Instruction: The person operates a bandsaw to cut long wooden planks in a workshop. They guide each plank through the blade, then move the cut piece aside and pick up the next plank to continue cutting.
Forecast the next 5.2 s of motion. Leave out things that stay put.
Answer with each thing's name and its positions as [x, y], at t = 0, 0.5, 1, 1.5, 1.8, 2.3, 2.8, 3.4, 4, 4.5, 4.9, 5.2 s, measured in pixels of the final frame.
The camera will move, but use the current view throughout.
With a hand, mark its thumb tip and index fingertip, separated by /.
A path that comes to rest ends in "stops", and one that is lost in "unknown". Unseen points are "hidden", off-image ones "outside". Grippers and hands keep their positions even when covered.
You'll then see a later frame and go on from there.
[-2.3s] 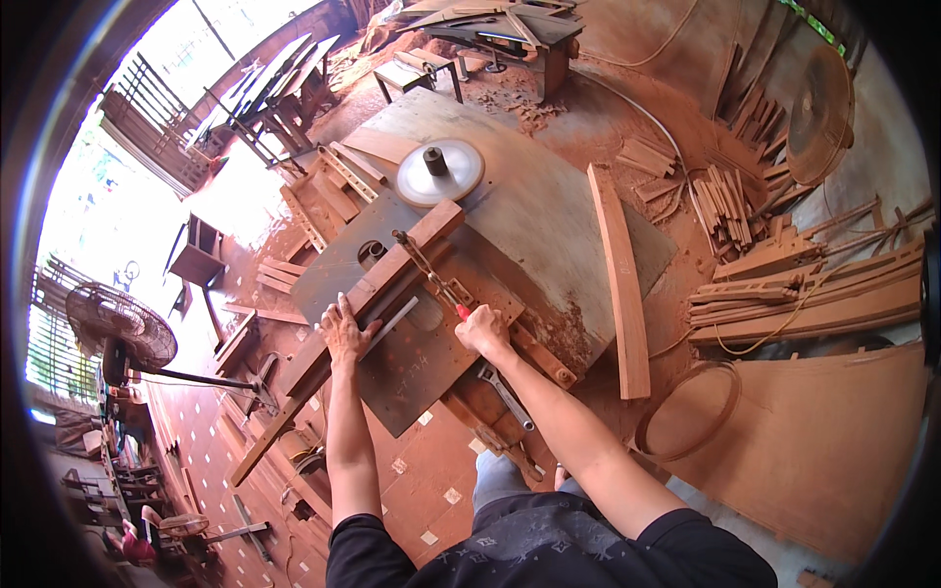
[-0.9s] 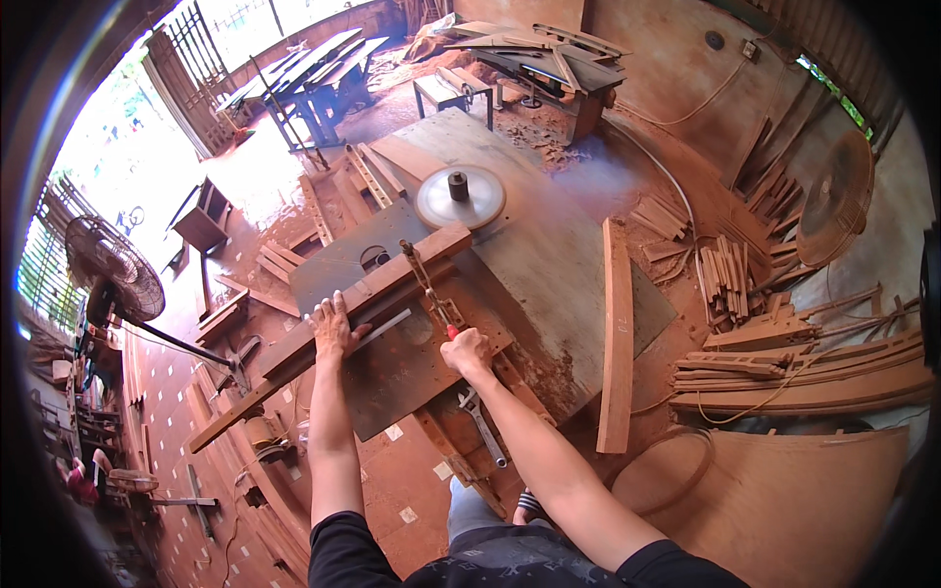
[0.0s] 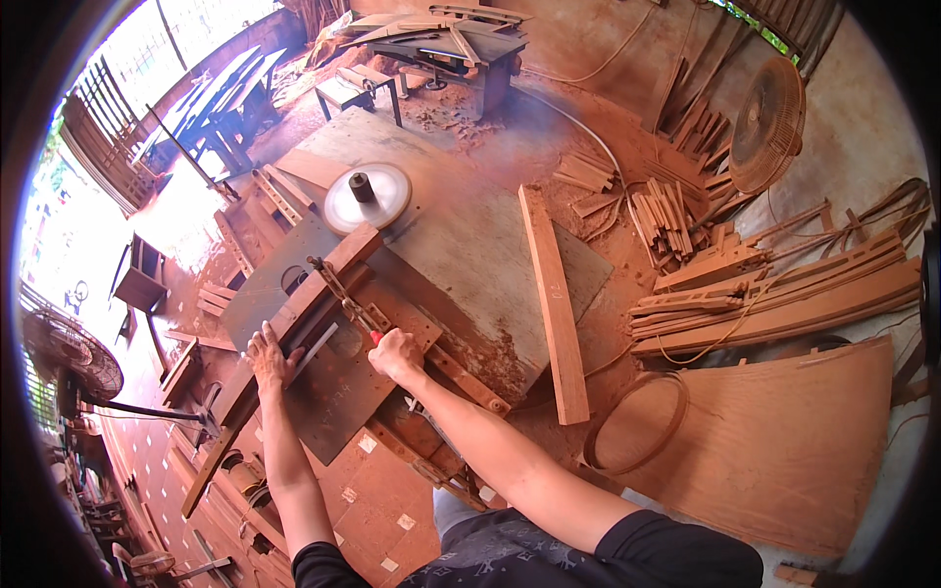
thick wooden plank: [294, 309] [293, 310] [289, 310] [289, 320] [307, 335] [292, 321] [287, 318] [286, 313] [286, 314] [288, 309] stops
sliding saw table with red-handled clamp: [332, 348] [332, 348] [330, 346] [333, 354] [351, 373] [334, 356] [329, 350] stops
left hand: [299, 352]/[263, 322] [300, 350]/[263, 320] [300, 351]/[263, 321] [309, 352]/[266, 322] [326, 370]/[283, 338] [313, 351]/[273, 320] [308, 347]/[269, 316] [308, 345]/[269, 315] [305, 345]/[267, 314] stops
right hand: [378, 346]/[389, 352] [378, 344]/[388, 349] [377, 346]/[388, 350] [390, 349]/[400, 352] [413, 369]/[422, 373] [392, 349]/[403, 353] [383, 341]/[394, 347] [377, 333]/[393, 341] [376, 337]/[389, 343] stops

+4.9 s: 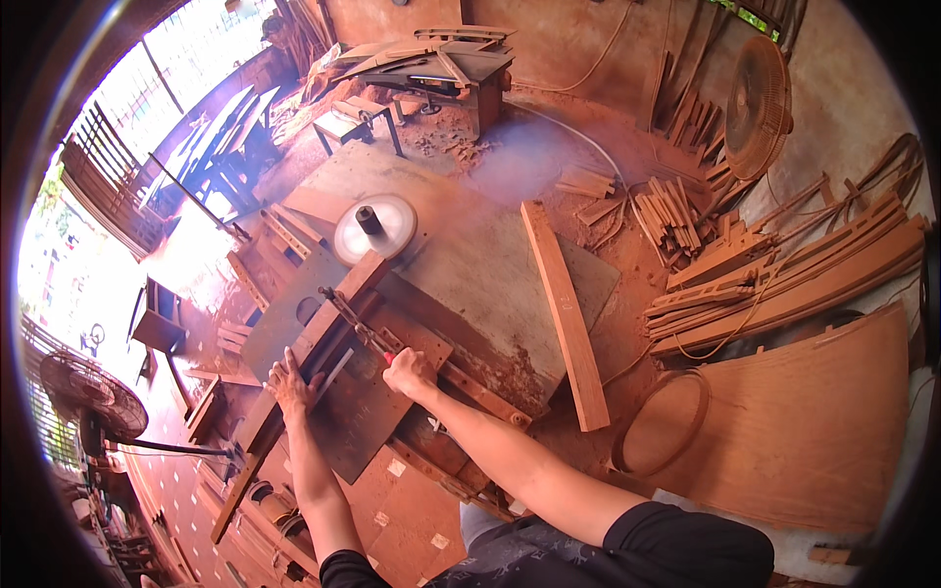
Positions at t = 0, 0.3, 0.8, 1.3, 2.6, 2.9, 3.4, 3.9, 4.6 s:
thick wooden plank: [309, 335] [310, 337] [307, 339] [307, 338] [324, 371] [315, 352] [306, 343] stops
sliding saw table with red-handled clamp: [348, 370] [350, 371] [348, 373] [349, 372] [375, 402] [362, 382] [349, 374] stops
left hand: [320, 377]/[285, 348] [320, 376]/[285, 347] [320, 378]/[284, 348] [323, 373]/[285, 343] [351, 396]/[308, 370] [336, 380]/[296, 352] [323, 372]/[285, 345] stops
right hand: [390, 362]/[403, 369] [391, 366]/[404, 369] [391, 368]/[403, 369] [393, 364]/[407, 362] [435, 386]/[446, 385] [415, 370]/[427, 369] [396, 360]/[411, 365] stops

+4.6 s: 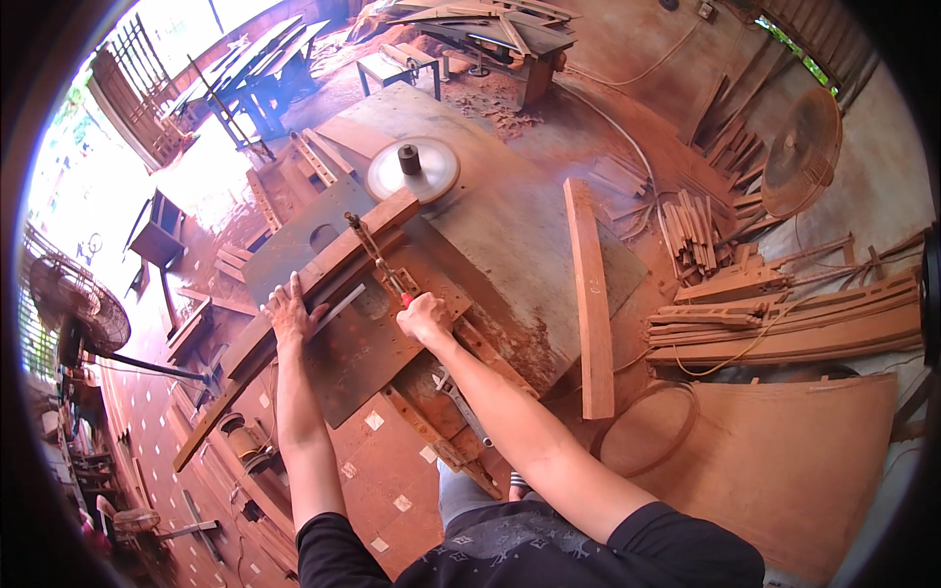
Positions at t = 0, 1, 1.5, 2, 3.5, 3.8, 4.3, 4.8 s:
thick wooden plank: [316, 270] [315, 269] [325, 258] [314, 267] [341, 323] [349, 306] [335, 289] [319, 269]
sliding saw table with red-handled clamp: [354, 312] [353, 312] [362, 301] [352, 309] [389, 366] [388, 353] [366, 334] [348, 313]
left hand: [325, 308]/[292, 272] [320, 308]/[290, 273] [326, 302]/[296, 265] [318, 308]/[287, 272] [366, 350]/[325, 314] [354, 348]/[315, 312] [336, 334]/[301, 295] [314, 316]/[286, 277]
right hand: [405, 310]/[417, 316] [399, 309]/[411, 316] [407, 307]/[424, 306] [395, 310]/[414, 311] [455, 354]/[470, 352] [442, 351]/[456, 351] [418, 334]/[432, 334] [391, 314]/[399, 317]

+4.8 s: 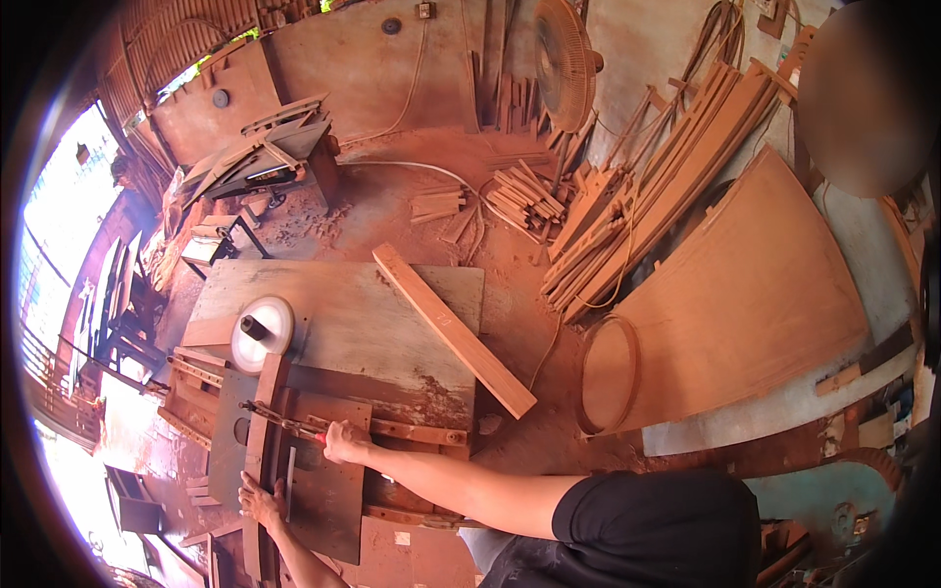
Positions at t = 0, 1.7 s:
right hand: [330, 447]/[338, 445] [307, 434]/[324, 440]

